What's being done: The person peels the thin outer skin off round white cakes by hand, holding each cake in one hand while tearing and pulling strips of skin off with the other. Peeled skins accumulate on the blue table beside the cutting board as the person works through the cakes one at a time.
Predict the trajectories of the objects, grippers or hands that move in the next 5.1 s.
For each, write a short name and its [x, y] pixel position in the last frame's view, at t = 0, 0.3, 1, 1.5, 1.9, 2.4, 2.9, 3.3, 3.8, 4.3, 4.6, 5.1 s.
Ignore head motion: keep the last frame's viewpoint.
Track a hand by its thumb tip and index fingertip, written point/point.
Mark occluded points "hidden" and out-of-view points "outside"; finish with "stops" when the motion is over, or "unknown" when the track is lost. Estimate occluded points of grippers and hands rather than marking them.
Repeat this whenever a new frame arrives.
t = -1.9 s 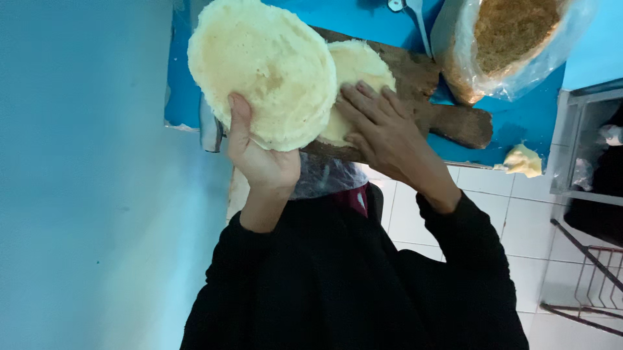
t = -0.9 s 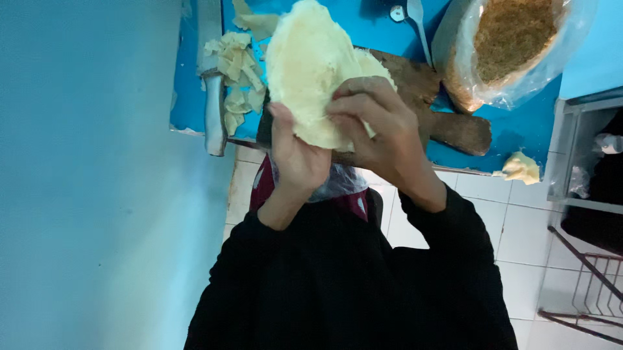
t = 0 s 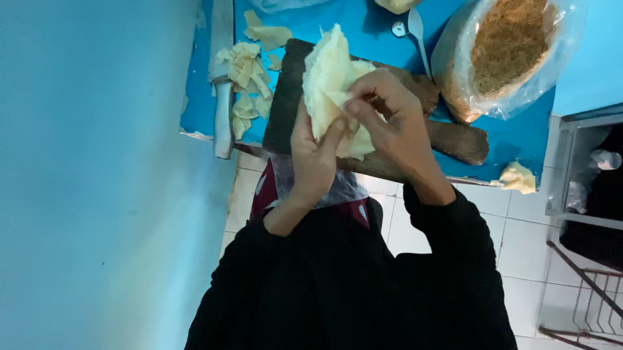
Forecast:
stack of round pale wrappers: [325, 83] [320, 90] [322, 100] [287, 95] [228, 87] [240, 87] [245, 87] [249, 85] [253, 85] [273, 82] [314, 86] [329, 91]
thin round pale wrapper: [341, 97] [361, 91] [379, 96] [381, 76] [419, 52] [350, 92] [352, 98] [354, 100] [352, 100] [374, 78] stops
left hand: [340, 123]/[327, 92] [328, 122]/[320, 93] [306, 113]/[305, 92] [259, 120]/[264, 84] [197, 118]/[205, 79] [212, 116]/[214, 81] [216, 113]/[222, 79] [218, 112]/[228, 77] [222, 108]/[232, 75] [239, 101]/[248, 70] [266, 105]/[299, 77] [308, 113]/[321, 85]
right hand: [344, 107]/[349, 97] [369, 83]/[377, 74] [380, 71]/[387, 68] [403, 60]/[411, 55] [412, 37]/[418, 25] [346, 133]/[339, 116] [350, 128]/[346, 112] [330, 128]/[334, 121] [325, 133]/[327, 125] [361, 127]/[367, 85] [348, 140]/[354, 111] [352, 141]/[350, 126]

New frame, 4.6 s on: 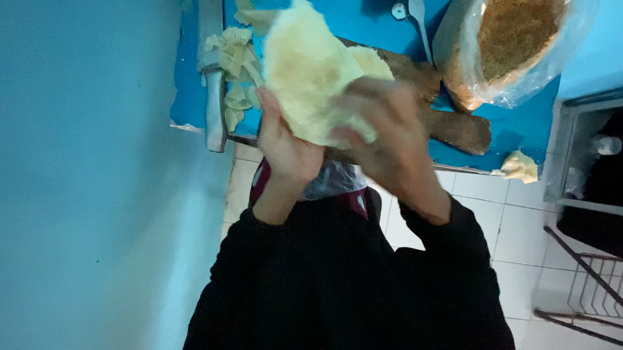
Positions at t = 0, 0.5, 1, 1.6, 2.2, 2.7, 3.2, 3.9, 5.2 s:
stack of round pale wrappers: [310, 74] [325, 79] [332, 79] [334, 82] [342, 76] [344, 87] [352, 87] [336, 96] [342, 99]
thin round pale wrapper: hidden hidden hidden hidden hidden hidden hidden [363, 106] [389, 85]
left hand: [260, 95]/[294, 65] [304, 103]/[317, 73] [341, 131]/[313, 65] [334, 114]/[319, 67] [327, 118]/[326, 79] [325, 114]/[331, 99] [336, 120]/[342, 113] [321, 112]/[326, 101] [335, 124]/[331, 100]
right hand: [345, 131]/[351, 101] [350, 132]/[347, 116] [356, 117]/[361, 109] [365, 105]/[365, 92] [345, 121]/[355, 103] [353, 118]/[349, 111] [366, 116]/[367, 117] [378, 122]/[387, 112] [379, 100]/[395, 86]

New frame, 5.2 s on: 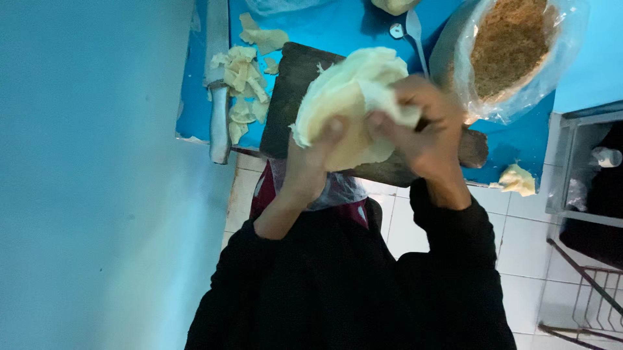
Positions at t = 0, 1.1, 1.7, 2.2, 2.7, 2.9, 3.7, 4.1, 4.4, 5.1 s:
stack of round pale wrappers: [343, 112] [237, 88] [251, 88] [254, 88] [267, 82] [303, 83] [337, 93] [338, 94] [343, 94] [343, 100]
thin round pale wrapper: [387, 99] [424, 60] [355, 98] [355, 109] [353, 110] [357, 113] stops
left hand: [335, 136]/[332, 113] [193, 115]/[201, 79] [211, 112]/[219, 78] [214, 109]/[221, 79] [225, 103]/[240, 68] [255, 105]/[286, 75] [315, 134]/[327, 100] [336, 135]/[338, 96] [357, 151]/[351, 109] [353, 148]/[351, 113]
right hand: [378, 113]/[393, 100] [461, 24]/[456, 22] [348, 140]/[347, 124] [345, 163]/[340, 147] [373, 135]/[364, 112] [372, 133]/[373, 107] [354, 160]/[355, 138] [357, 154]/[359, 138] [366, 143]/[367, 137] [384, 127]/[379, 125]

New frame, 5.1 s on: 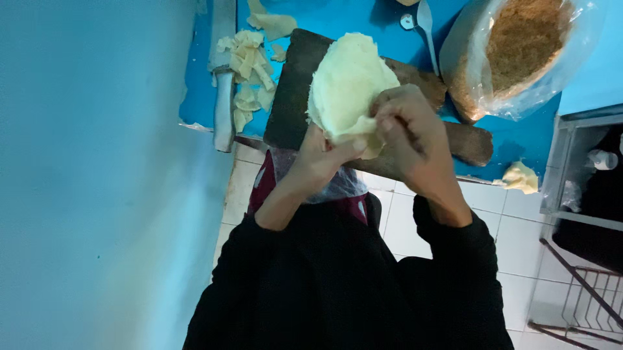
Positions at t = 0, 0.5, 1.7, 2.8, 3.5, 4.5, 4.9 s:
stack of round pale wrappers: [349, 92] [347, 107] [241, 77] [256, 79] [255, 79] [333, 78] [338, 80]
thin round pale wrapper: [356, 99] [362, 96] [446, 58] [356, 103] [352, 104] [383, 77] [383, 77]
left hand: [357, 141]/[356, 106] [348, 125]/[352, 101] [192, 101]/[204, 64] [206, 98]/[217, 61] [208, 98]/[221, 64] [317, 107]/[334, 79] [326, 116]/[334, 83]
right hand: [390, 121]/[385, 118] [374, 114]/[382, 96] [454, 27]/[450, 12] [374, 89]/[366, 74] [346, 59]/[348, 50] [350, 141]/[352, 122] [370, 121]/[369, 122]

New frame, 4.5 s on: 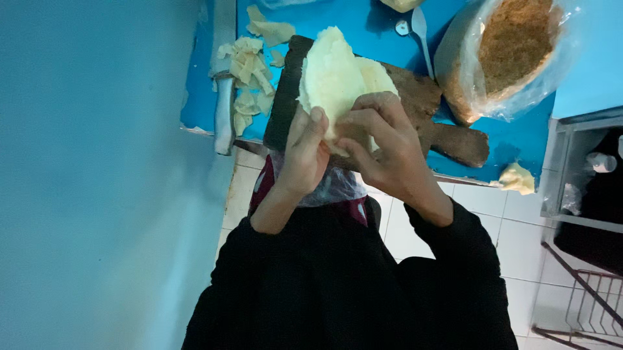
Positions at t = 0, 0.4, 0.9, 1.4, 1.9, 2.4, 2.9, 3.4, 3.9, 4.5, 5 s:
stack of round pale wrappers: [331, 83] [335, 84] [334, 87] [344, 99] [338, 91] [341, 93] [338, 111] [340, 101] [336, 91] [342, 88] [348, 86]
left hand: [315, 111]/[332, 84] [324, 120]/[332, 88] [347, 130]/[351, 108] [348, 135]/[352, 104] [340, 132]/[340, 98] [351, 132]/[343, 101] [331, 133]/[324, 97] [334, 137]/[332, 97] [324, 129]/[331, 97] [338, 137]/[335, 93] [351, 143]/[337, 91]
right hand: [348, 144]/[350, 125] [368, 124]/[367, 125] [356, 136]/[363, 120] [383, 112]/[381, 112] [363, 142]/[367, 133] [393, 114]/[387, 113] [380, 120]/[382, 107] [354, 156]/[361, 125] [344, 159]/[355, 130] [357, 133]/[361, 125] [366, 129]/[371, 123]

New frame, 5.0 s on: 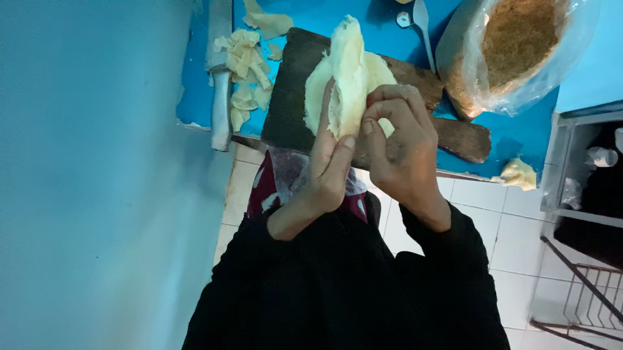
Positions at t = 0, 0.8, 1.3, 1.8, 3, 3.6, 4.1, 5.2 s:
stack of round pale wrappers: [348, 80] [341, 90] [334, 95] [329, 103] [232, 89] [242, 85] stops
thin round pale wrapper: hidden hidden [371, 91] [387, 117] [355, 83] [352, 94] [355, 98] [354, 102]
left hand: [351, 138]/[336, 85] [340, 134]/[327, 91] [347, 132]/[318, 91] [316, 122]/[320, 106] [203, 116]/[214, 83] [212, 108]/[219, 78] [212, 112]/[219, 83] [214, 107]/[221, 78]
right hand: [366, 124]/[371, 118] [370, 125]/[378, 107] [376, 119]/[386, 105] [388, 90]/[394, 84] [342, 143]/[347, 115] [366, 96]/[365, 82] [342, 152]/[332, 131] [403, 73]/[400, 59]

